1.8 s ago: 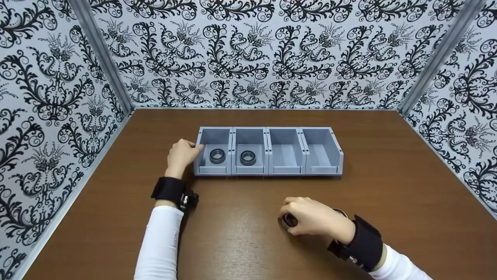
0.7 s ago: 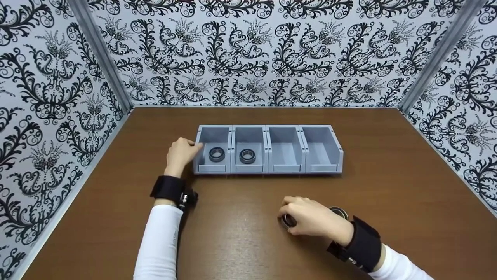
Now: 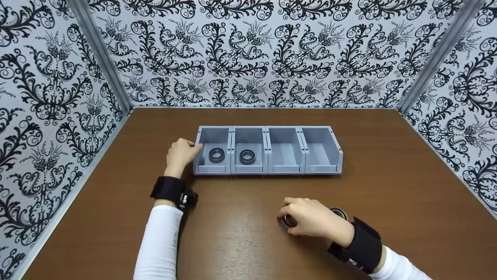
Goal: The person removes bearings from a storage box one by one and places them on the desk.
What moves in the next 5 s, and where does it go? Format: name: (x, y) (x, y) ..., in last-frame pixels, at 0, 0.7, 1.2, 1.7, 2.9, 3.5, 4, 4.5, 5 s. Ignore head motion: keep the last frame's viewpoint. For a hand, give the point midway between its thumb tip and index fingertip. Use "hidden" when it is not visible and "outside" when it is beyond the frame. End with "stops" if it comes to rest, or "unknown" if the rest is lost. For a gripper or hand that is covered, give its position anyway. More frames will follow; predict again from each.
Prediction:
right hand: (286, 227) (285, 224) (291, 210) (301, 192) (338, 159) (341, 157) (338, 156) (335, 155) (333, 156)

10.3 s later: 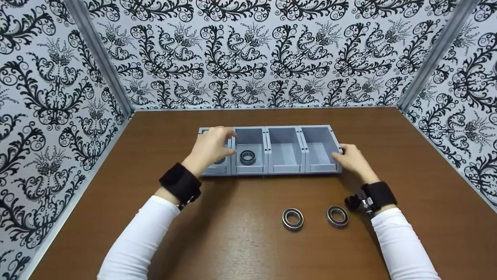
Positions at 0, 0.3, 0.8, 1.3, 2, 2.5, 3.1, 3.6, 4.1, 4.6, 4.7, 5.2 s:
left hand: (238, 146) (245, 148) (253, 150) (256, 154) (257, 158) stops

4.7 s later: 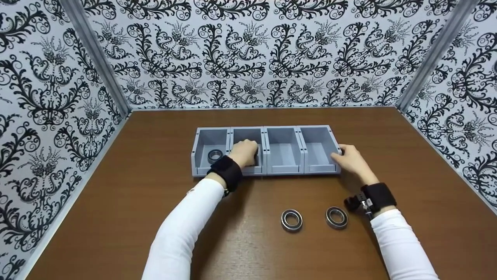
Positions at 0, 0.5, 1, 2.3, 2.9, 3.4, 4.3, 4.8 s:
black and silver ball bearing: (251, 156) (252, 154) (252, 151) (253, 146) (253, 143) stops
left hand: (253, 158) (253, 160) (254, 158) (256, 154) (255, 151) (256, 148) stops

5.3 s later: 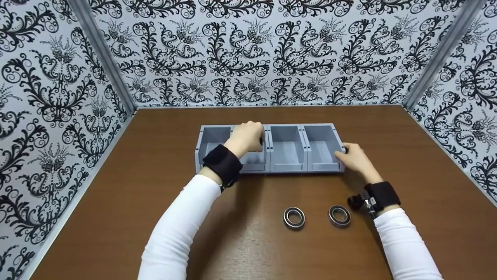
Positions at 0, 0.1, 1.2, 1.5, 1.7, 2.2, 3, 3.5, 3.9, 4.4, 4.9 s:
black and silver ball bearing: (259, 141) (259, 141) (258, 149) (257, 152) (257, 154) (258, 159) (256, 167) (255, 172) (255, 176) (255, 182) (255, 187)
left hand: (260, 147) (260, 147) (261, 155) (262, 157) (262, 159) (261, 164) (261, 173) (261, 179) (259, 183) (260, 189) (260, 196)

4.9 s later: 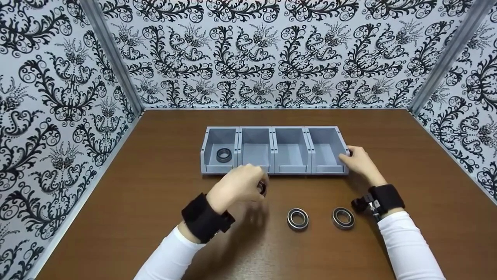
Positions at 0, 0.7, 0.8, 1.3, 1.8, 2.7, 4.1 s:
black and silver ball bearing: (259, 187) (259, 195) (259, 197) (260, 204) (261, 209) (260, 214) (259, 214)
left hand: (264, 196) (264, 201) (266, 202) (268, 211) (268, 216) (265, 221) (263, 223)

